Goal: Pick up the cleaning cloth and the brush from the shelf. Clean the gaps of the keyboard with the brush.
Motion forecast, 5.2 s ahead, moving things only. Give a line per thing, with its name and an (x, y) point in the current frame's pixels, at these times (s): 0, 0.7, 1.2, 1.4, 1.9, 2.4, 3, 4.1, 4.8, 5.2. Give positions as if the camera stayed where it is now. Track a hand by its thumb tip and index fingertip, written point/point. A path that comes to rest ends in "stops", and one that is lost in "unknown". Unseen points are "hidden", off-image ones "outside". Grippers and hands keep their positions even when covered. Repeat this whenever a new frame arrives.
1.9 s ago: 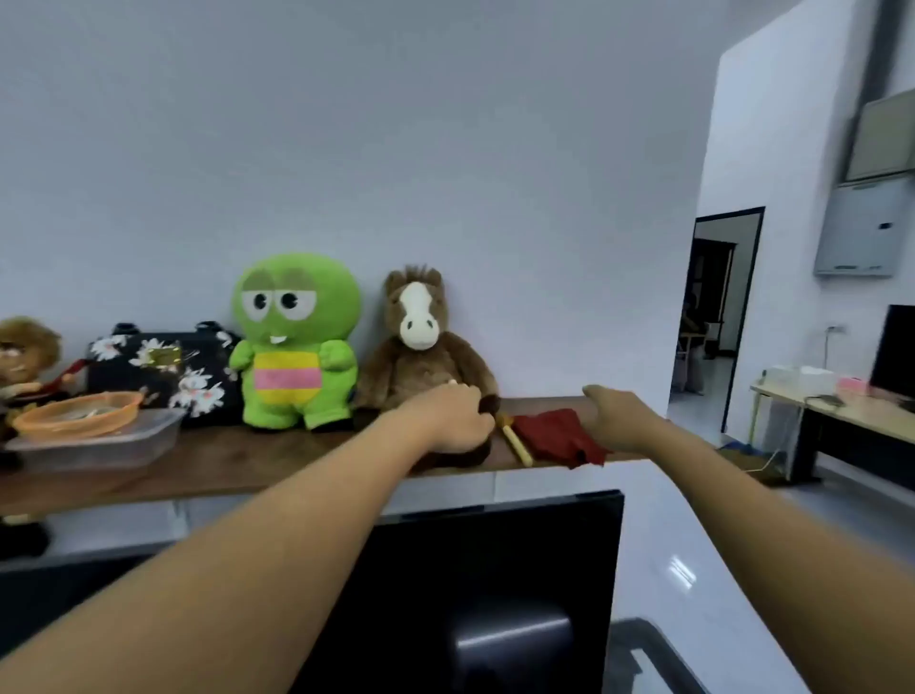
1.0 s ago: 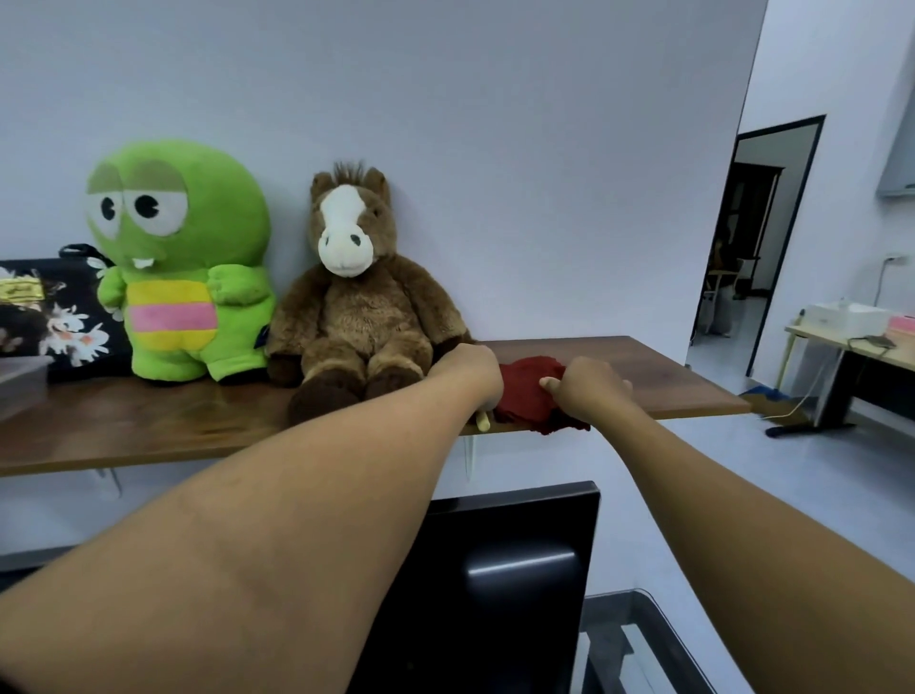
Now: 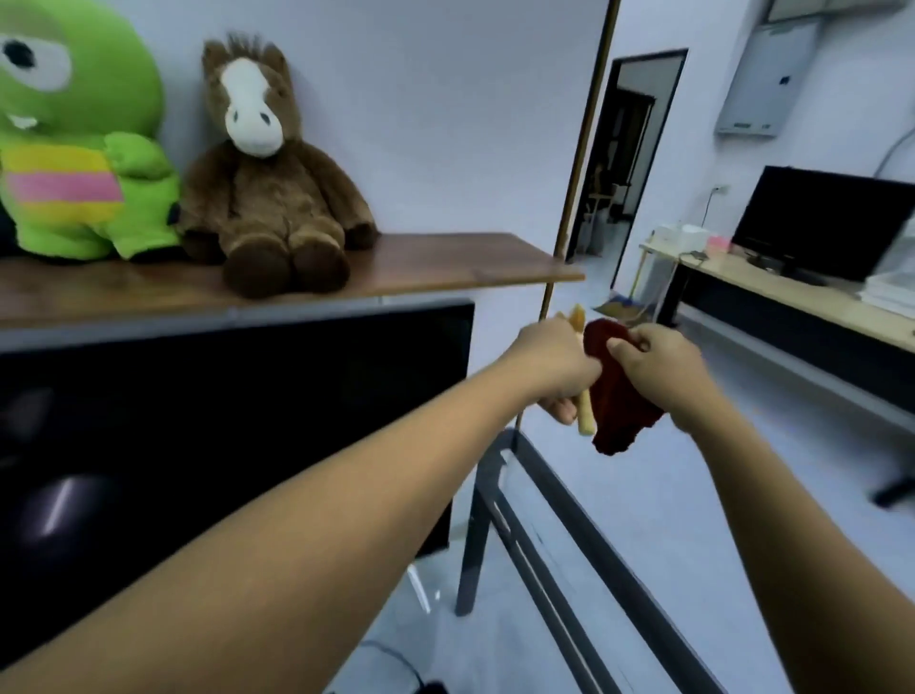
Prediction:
small brush with yellow handle and orange bristles: (580, 372) (493, 691) outside outside (479, 679) outside outside outside outside outside
dark red cleaning cloth: (620, 386) (542, 692) (544, 692) (546, 684) (504, 679) stops
left hand: (582, 364)/(575, 380) (493, 692)/outside outside (487, 682)/outside outside outside outside outside outside outside
right hand: (610, 334)/(618, 346) (565, 656)/(567, 665) (564, 679)/(582, 656) (516, 672)/(526, 671) outside outside outside outside outside outside

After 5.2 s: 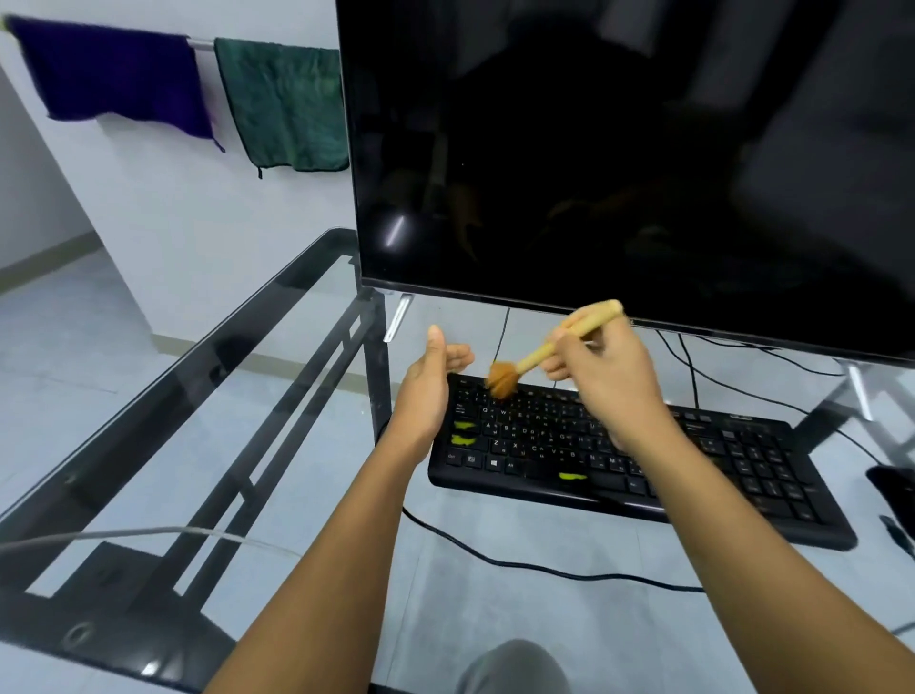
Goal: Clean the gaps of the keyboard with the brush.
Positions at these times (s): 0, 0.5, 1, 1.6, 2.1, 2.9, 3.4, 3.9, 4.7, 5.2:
small brush with yellow handle and orange bristles: (553, 345) (513, 345) (562, 363) (585, 411) (577, 392) (703, 393) (723, 362) (780, 367) (842, 468) (858, 473)
left hand: (436, 324)/(479, 349) (431, 328)/(480, 349) (445, 330)/(482, 353) (462, 336)/(485, 355) (476, 373)/(491, 368) (595, 393)/(591, 395) (602, 391)/(600, 397) (632, 392)/(621, 411) (674, 416)/(665, 390) (675, 417)/(666, 391)
right hand: (562, 334)/(558, 335) (529, 332)/(523, 331) (577, 353)/(571, 353) (589, 381)/(587, 391) (583, 367)/(583, 375) (699, 378)/(701, 385) (719, 351)/(716, 355) (787, 358)/(780, 361) (852, 430)/(850, 438) (867, 429)/(871, 443)

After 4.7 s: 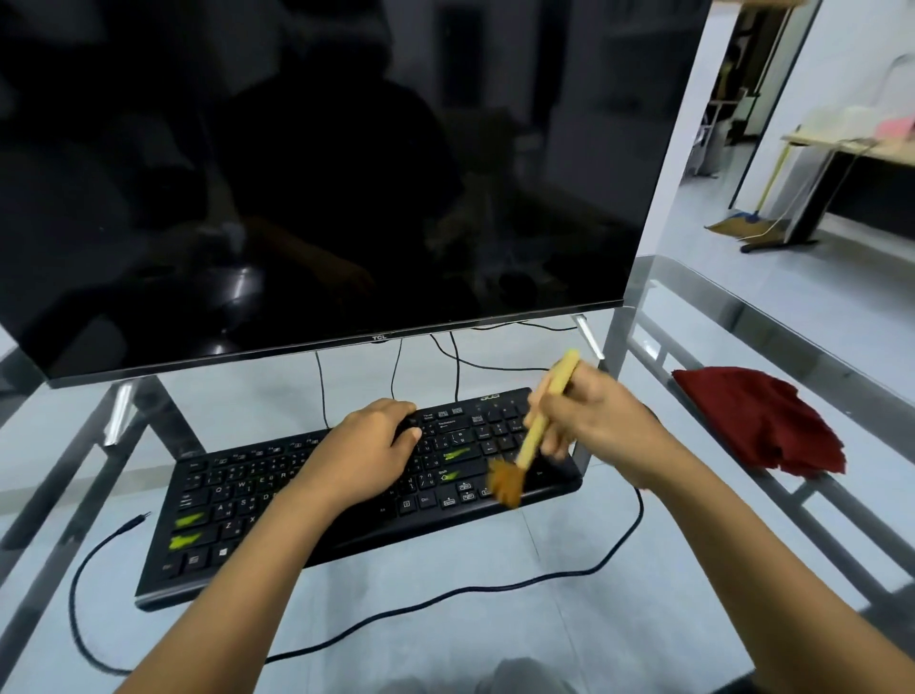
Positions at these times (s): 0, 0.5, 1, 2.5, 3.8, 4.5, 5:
small brush with yellow handle and orange bristles: (538, 426) (552, 426) (525, 392) (418, 416) (271, 464) (269, 477) (200, 429)
left hand: (420, 422)/(417, 396) (420, 423)/(417, 398) (419, 424)/(417, 397) (226, 424)/(239, 415) (180, 452)/(193, 440) stops
right hand: (539, 389)/(540, 397) (551, 384)/(557, 395) (531, 363)/(531, 372) (417, 384)/(424, 389) (265, 441)/(263, 449) (254, 444)/(260, 451) (189, 403)/(194, 411)

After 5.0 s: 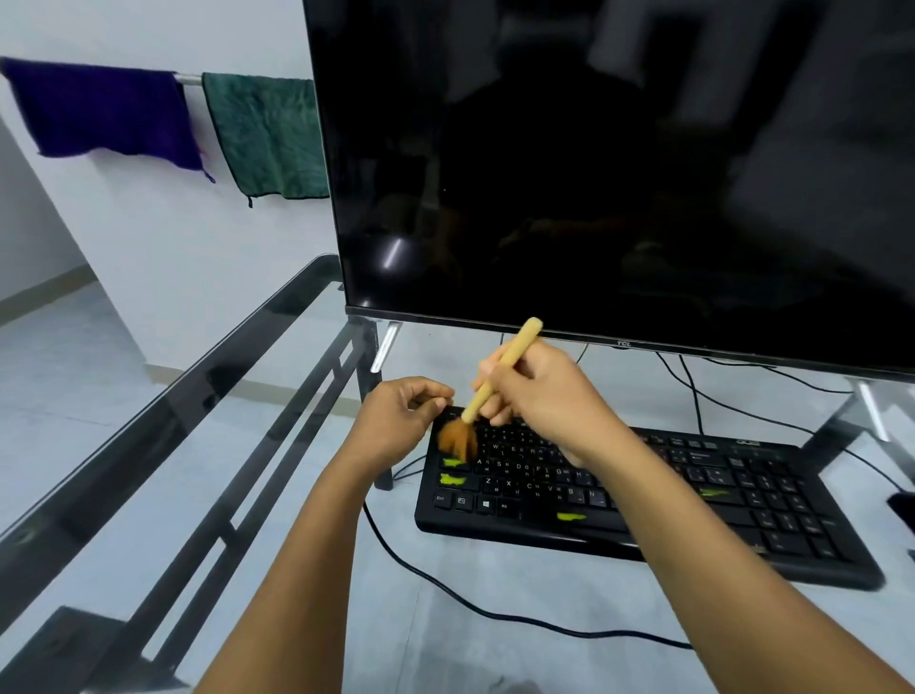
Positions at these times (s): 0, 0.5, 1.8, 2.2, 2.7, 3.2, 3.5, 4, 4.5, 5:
small brush with yellow handle and orange bristles: (490, 386) (534, 401) (621, 428) (688, 466) (716, 464) (790, 430) (813, 450) (837, 466) (844, 482) (842, 465)
left hand: (443, 398)/(455, 392) (444, 396)/(455, 392) (526, 434)/(523, 411) (550, 447)/(549, 415) (570, 454)/(576, 424) (697, 493)/(672, 428) (693, 542)/(657, 516) (708, 538)/(662, 478) (719, 526)/(679, 445) (713, 524)/(678, 448)
right hand: (489, 360)/(488, 368) (534, 374)/(532, 382) (618, 403)/(621, 411) (687, 436)/(684, 447) (717, 441)/(708, 449) (798, 406)/(786, 417) (828, 416)/(820, 428) (834, 418)/(831, 438) (826, 435)/(828, 451) (841, 418)/(836, 435)

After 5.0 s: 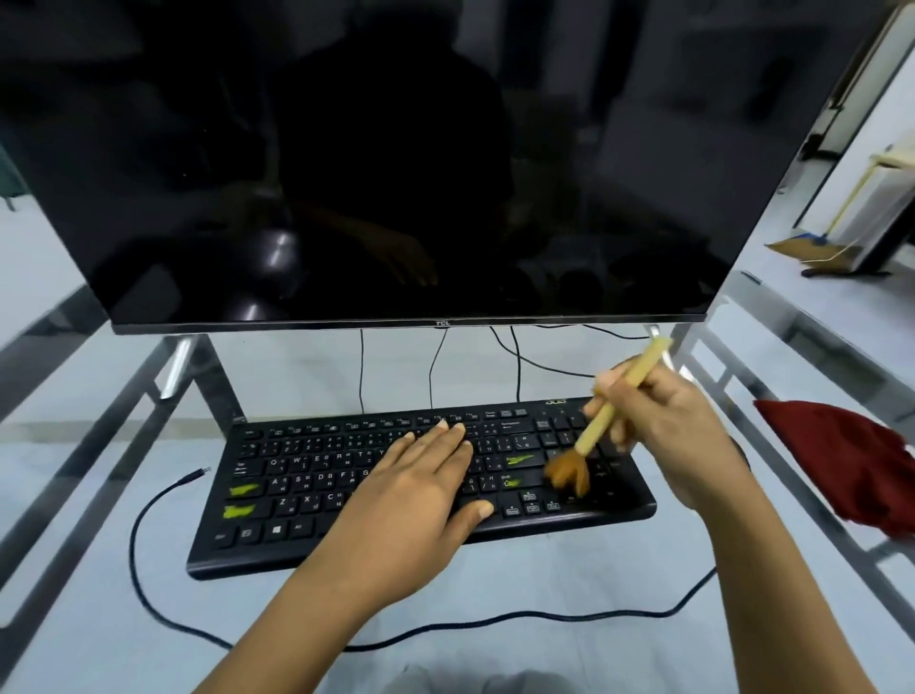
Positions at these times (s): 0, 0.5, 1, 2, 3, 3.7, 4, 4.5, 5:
small brush with yellow handle and orange bristles: (608, 414) (608, 374) (474, 399) (320, 427) (284, 369) (378, 385) (369, 423) (306, 379) (391, 406)
left hand: (490, 499)/(478, 423) (485, 494)/(472, 424) (265, 439)/(255, 403) (207, 439)/(246, 443) (239, 450)/(234, 415) (221, 444)/(224, 408) (225, 448)/(225, 411) (220, 447)/(225, 411) (211, 445)/(225, 409)
right hand: (603, 370)/(601, 386) (603, 354)/(592, 364) (466, 376)/(461, 392) (319, 403)/(314, 415) (280, 353)/(283, 355) (374, 374)/(368, 383) (366, 398)/(361, 410) (307, 371)/(299, 381) (395, 389)/(387, 399)

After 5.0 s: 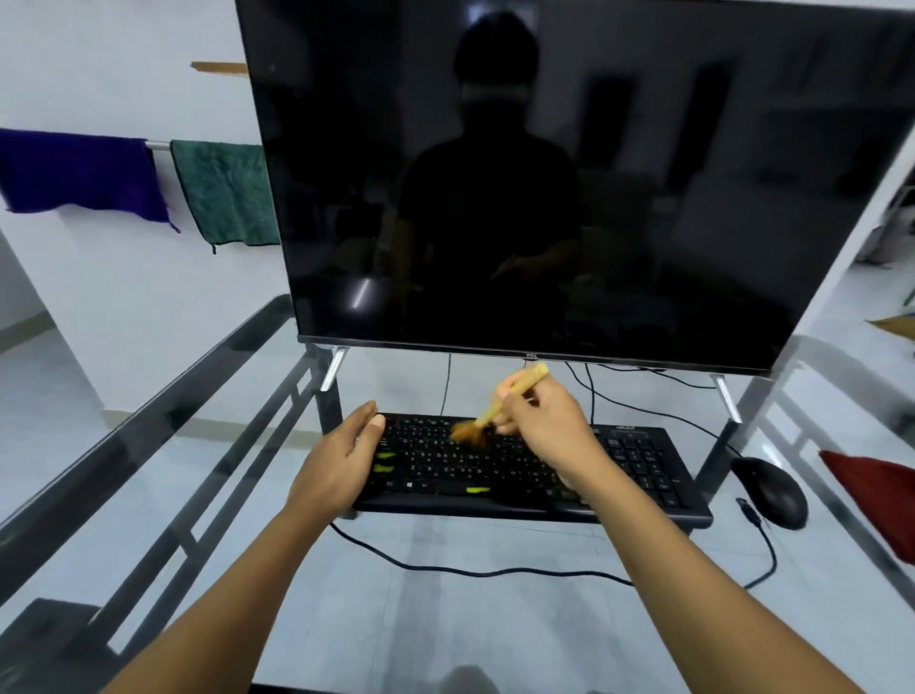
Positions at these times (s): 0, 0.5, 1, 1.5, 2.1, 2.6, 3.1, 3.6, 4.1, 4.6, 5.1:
small brush with yellow handle and orange bristles: (500, 403) (569, 390) (596, 417) (673, 397) (677, 427) (727, 438) (700, 424) (573, 417) (529, 422) (564, 411) (818, 428)
left hand: (377, 416)/(377, 398) (456, 422)/(440, 384) (484, 431)/(472, 412) (570, 447)/(551, 415) (574, 445)/(555, 414) (575, 447)/(555, 413) (596, 468)/(560, 407) (546, 503)/(512, 400) (535, 501)/(498, 398) (540, 501)/(504, 398) (668, 447)/(637, 395)
right hand: (504, 392)/(498, 398) (568, 382)/(558, 388) (596, 402)/(592, 410) (676, 381)/(664, 395) (689, 404)/(682, 414) (725, 415)/(723, 428) (704, 404)/(698, 414) (577, 396)/(575, 404) (534, 399)/(532, 403) (577, 399)/(570, 401) (840, 451)/(859, 455)

